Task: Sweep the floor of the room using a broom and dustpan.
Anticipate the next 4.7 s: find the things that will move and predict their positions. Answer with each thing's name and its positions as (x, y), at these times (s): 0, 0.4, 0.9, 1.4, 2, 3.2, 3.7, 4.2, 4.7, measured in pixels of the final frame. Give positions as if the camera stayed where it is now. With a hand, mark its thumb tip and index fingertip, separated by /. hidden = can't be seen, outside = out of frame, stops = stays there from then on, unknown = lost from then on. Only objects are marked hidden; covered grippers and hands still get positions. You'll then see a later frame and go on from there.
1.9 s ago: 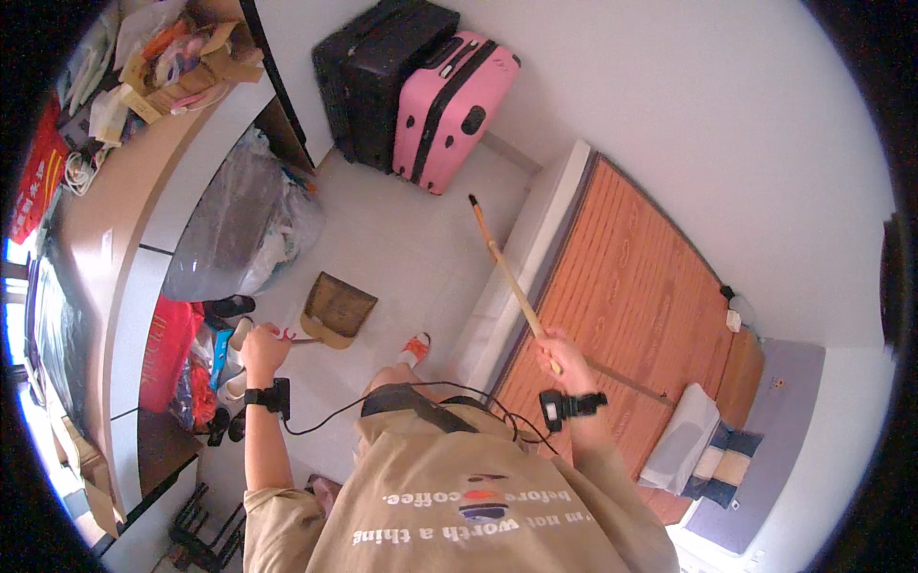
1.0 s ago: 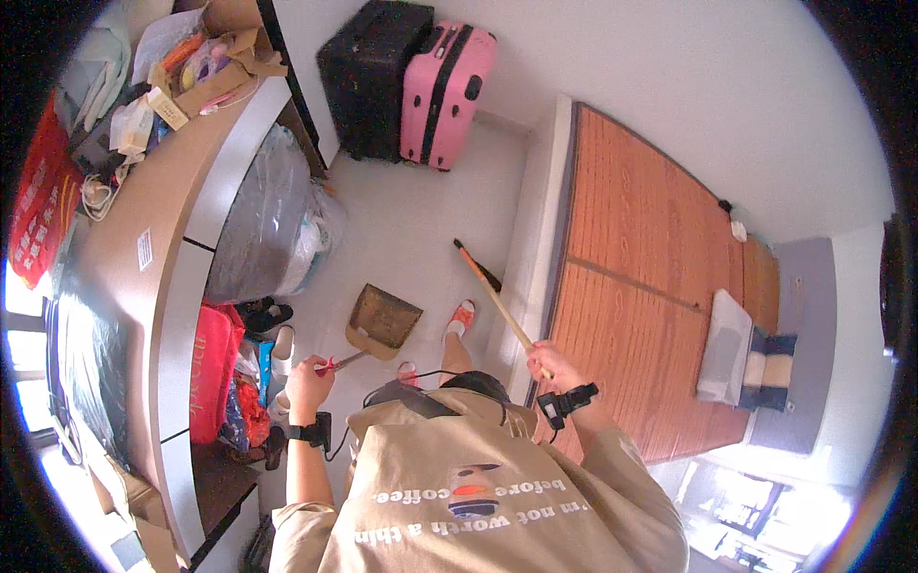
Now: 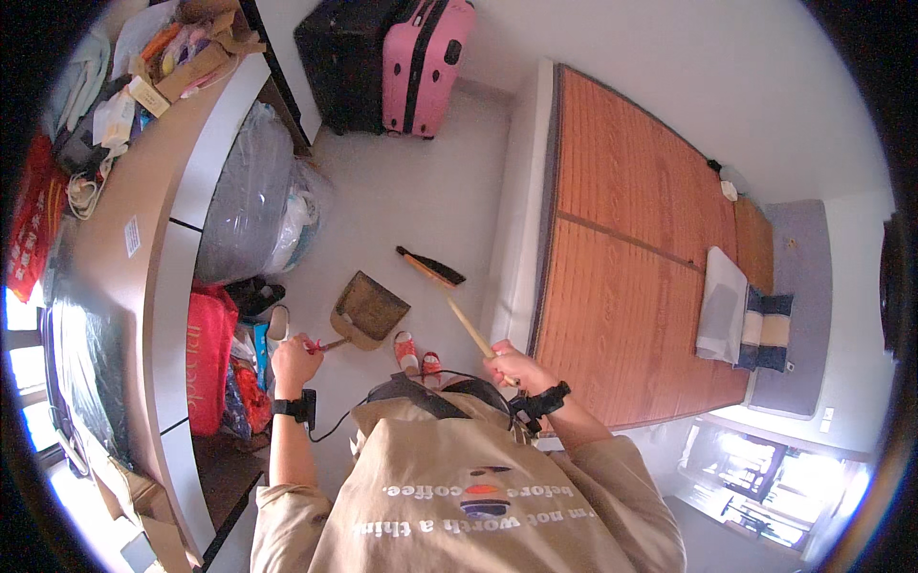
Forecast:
broom with yellow handle and orange head: (456, 309) (452, 273) (443, 282) (407, 268) (386, 276) (355, 347) (326, 321) (367, 397) (415, 426)
dirty yellow long-handled dustpan: (367, 312) (362, 312) (354, 316) (337, 318) (314, 350) (332, 387) (345, 406) (357, 452) (368, 458)
left hand: (319, 346)/(309, 348) (326, 339)/(318, 341) (322, 356)/(318, 356) (316, 385)/(310, 385) (325, 412)/(322, 414) (357, 456)/(354, 458) (361, 487)/(357, 488) (361, 506)/(358, 508) (358, 506)/(354, 506)
right hand: (488, 358)/(493, 351) (505, 338)/(509, 330) (461, 347)/(472, 328) (465, 318)/(470, 308) (436, 319)/(438, 306) (412, 345)/(403, 331) (377, 355)/(372, 336) (423, 434)/(419, 418) (472, 454)/(473, 437)

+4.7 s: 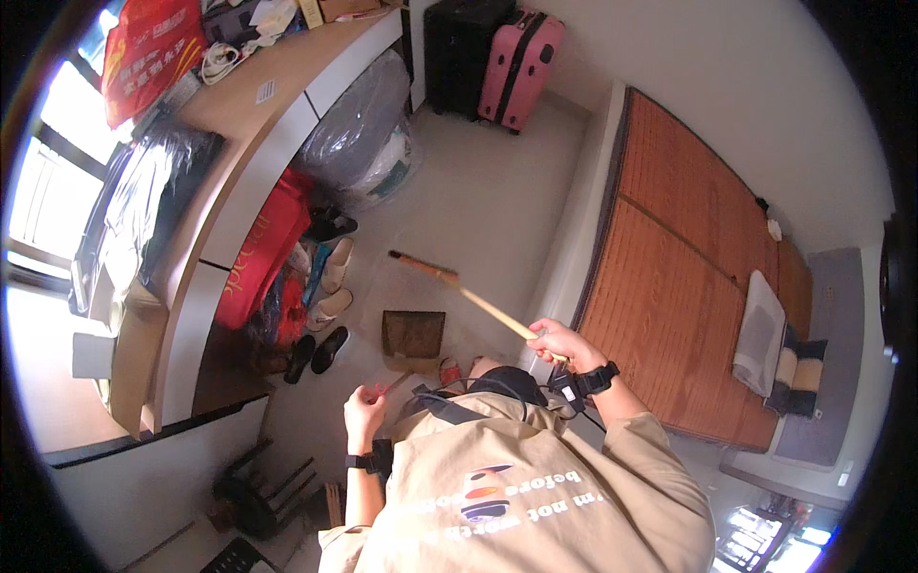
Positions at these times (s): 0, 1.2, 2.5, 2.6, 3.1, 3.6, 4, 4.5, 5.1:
broom with yellow handle and orange head: (476, 299) (514, 292) (475, 310) (472, 305) (445, 329) (390, 412) (329, 462) (329, 441) (423, 405)
dirty yellow long-handled dustpan: (412, 341) (431, 333) (416, 371) (415, 382) (406, 432) (404, 453) (408, 473) (402, 471) (433, 467)
left hand: (381, 396)/(376, 399) (388, 369)/(379, 371) (402, 432)/(396, 432) (407, 443)/(402, 442) (435, 469)/(432, 468) (453, 474)/(447, 467) (466, 488)/(467, 483) (472, 486)/(472, 482) (480, 490)/(477, 486)
right hand: (528, 339)/(530, 328) (563, 361)/(565, 352) (541, 351)/(541, 338) (524, 342)/(527, 326) (504, 366)/(503, 348) (468, 402)/(455, 386) (364, 445)/(354, 436) (391, 416)/(376, 413) (504, 373)/(488, 366)

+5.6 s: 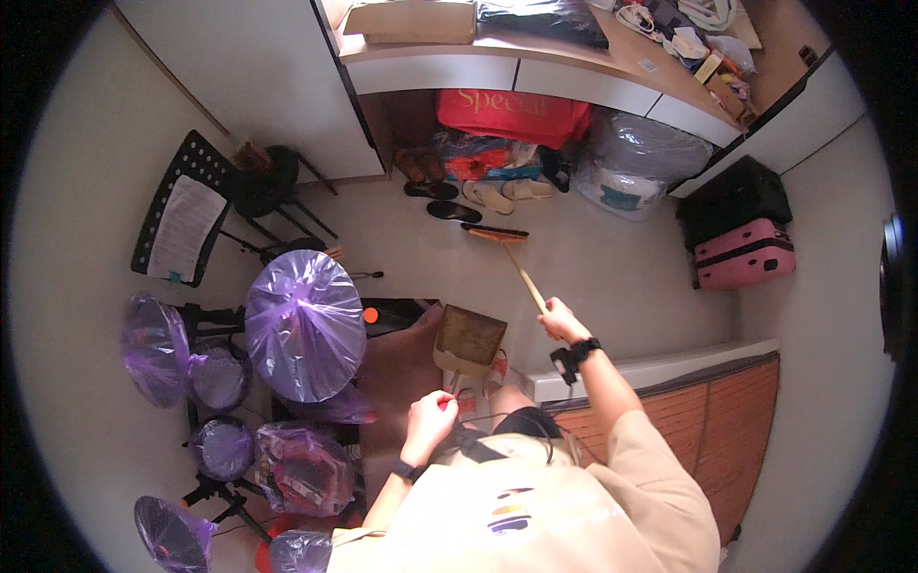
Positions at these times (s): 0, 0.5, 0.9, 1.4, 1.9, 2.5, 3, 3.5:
broom with yellow handle and orange head: (519, 269) (516, 347) (519, 317) (519, 360) (536, 366) (513, 357) (514, 427) (501, 384)
dirty yellow long-handled dustpan: (468, 341) (467, 355) (464, 365) (477, 371) (482, 406) (481, 449) (467, 458) (463, 460)
left hand: (452, 400)/(449, 397) (461, 402)/(459, 399) (480, 411)/(478, 410) (482, 400)/(480, 399) (485, 450)/(485, 447) (490, 487)/(489, 484) stops
right hand: (539, 314)/(541, 306) (558, 415)/(562, 401) (542, 369)/(548, 357) (544, 429)/(547, 418) (563, 416)/(567, 404) (538, 418)/(539, 405) (573, 451)/(573, 448) (532, 435)/(531, 423)

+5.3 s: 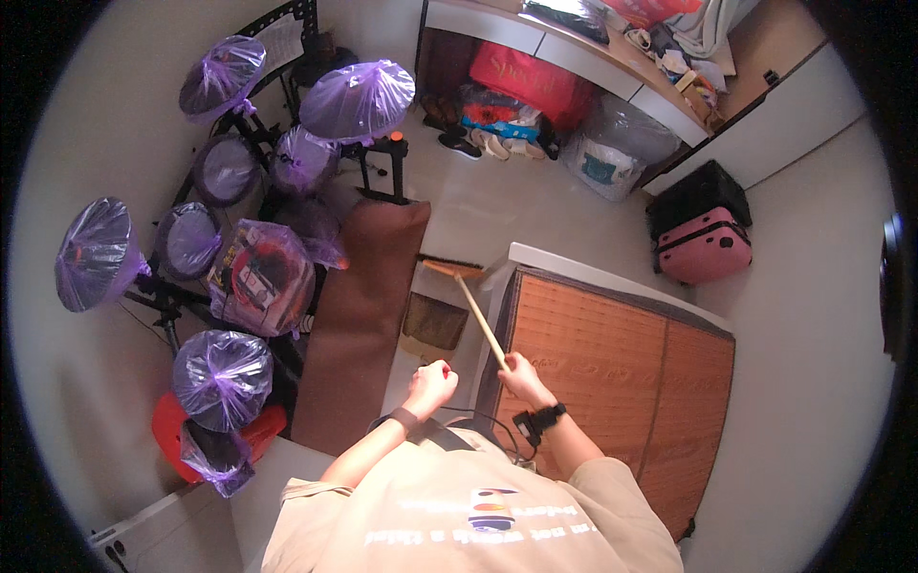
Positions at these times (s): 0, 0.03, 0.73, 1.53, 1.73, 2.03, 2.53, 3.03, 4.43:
broom with yellow handle and orange head: (473, 307) (473, 306) (474, 400) (476, 394) (467, 441) (475, 426) (487, 375) (459, 447) (445, 463)
dirty yellow long-handled dustpan: (432, 327) (433, 330) (437, 408) (431, 445) (421, 449) (416, 450) (411, 452) (403, 456) (398, 491)
left hand: (451, 374)/(447, 371) (449, 378)/(445, 375) (425, 464)/(423, 459) (432, 479)/(429, 475) (430, 480)/(427, 477) (430, 482)/(426, 479) (438, 485)/(434, 480) (436, 480)/(434, 477) (417, 523)/(415, 515)
right hand: (500, 363)/(503, 351) (498, 361)/(500, 349) (509, 462)/(512, 447) (502, 465)/(504, 453) (518, 493)/(518, 475) (520, 474)/(524, 458) (503, 425)/(505, 417) (485, 497)/(488, 490) (458, 522)/(468, 508)

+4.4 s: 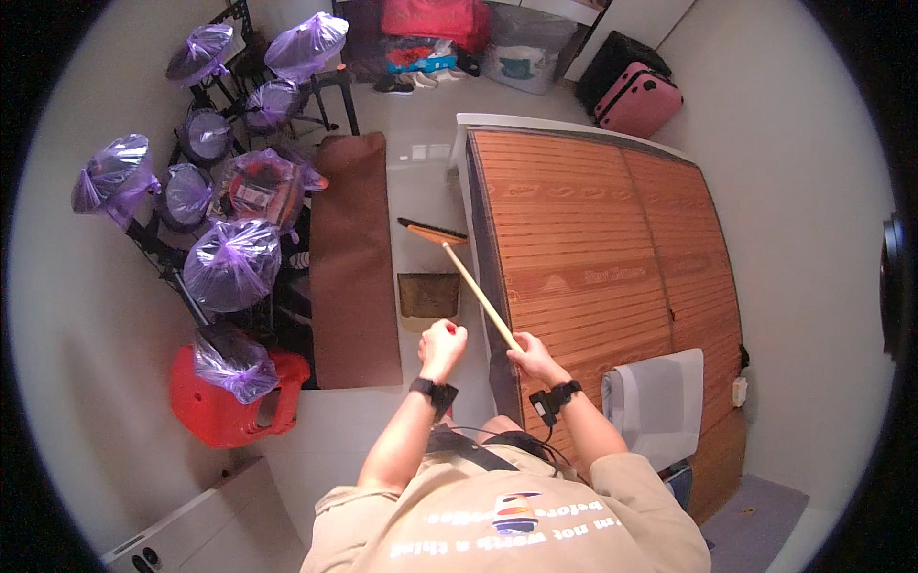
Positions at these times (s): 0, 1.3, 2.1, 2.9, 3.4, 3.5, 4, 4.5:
broom with yellow handle and orange head: (468, 278) (468, 278) (500, 349) (493, 403) (485, 431) (480, 421) (468, 481) (475, 491)
dirty yellow long-handled dustpan: (429, 301) (448, 362) (453, 366) (460, 445) (447, 512) (441, 520) (418, 521) (413, 525)
left hand: (462, 334)/(457, 333) (480, 400)/(473, 399) (488, 399)/(483, 397) (453, 481)/(450, 475) (434, 542)/(432, 535) (430, 548)/(427, 541) (438, 553)/(435, 548) (429, 553)/(427, 546)
right hand: (506, 344)/(511, 329) (496, 327)/(500, 317) (544, 406)/(541, 397) (517, 453)/(517, 441) (508, 475)/(510, 462) (500, 464)/(503, 450) (507, 532)/(505, 518) (514, 529)/(514, 516)

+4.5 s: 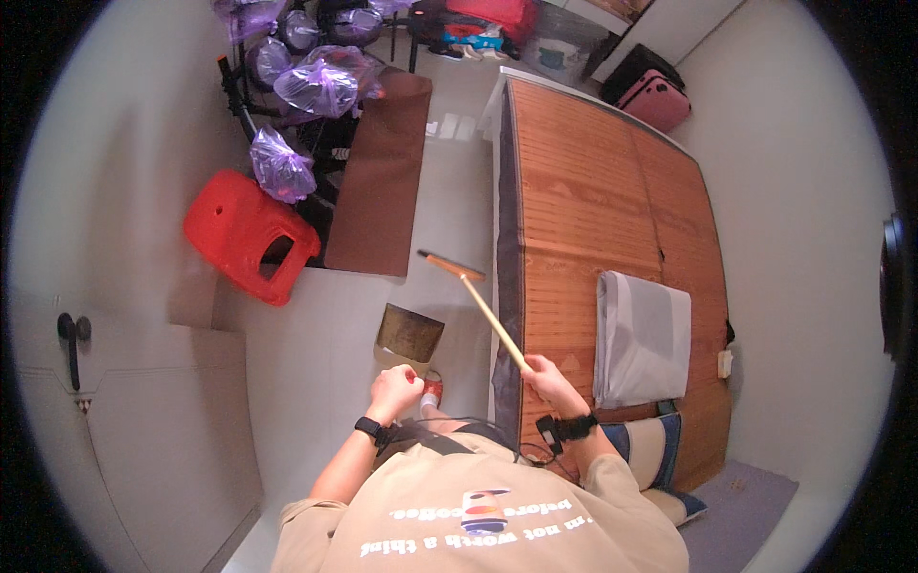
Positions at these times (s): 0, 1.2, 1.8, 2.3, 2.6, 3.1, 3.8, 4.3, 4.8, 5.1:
broom with yellow handle and orange head: (482, 305) (480, 356) (462, 350) (437, 381) (410, 421) (428, 353) (391, 442) (383, 381) (357, 470) (343, 457)
dirty yellow long-handled dustpan: (407, 338) (404, 347) (375, 386) (343, 403) (345, 402) (348, 410) (320, 440) (287, 473) stops
left hand: (417, 381)/(413, 379) (413, 384)/(410, 382) (338, 423)/(340, 418) (331, 431)/(332, 427) (338, 425)/(336, 421) (333, 428)/(332, 424) (297, 466)/(296, 458) (278, 504)/(277, 497) stops
right hand: (518, 362)/(517, 353) (482, 414)/(483, 411) (470, 404)/(470, 401) (441, 459)/(445, 451) (447, 488)/(451, 478) (431, 425)/(441, 414) (447, 513)/(453, 498) (394, 433)/(403, 420) (407, 525)/(410, 509) (395, 502)/(399, 492)

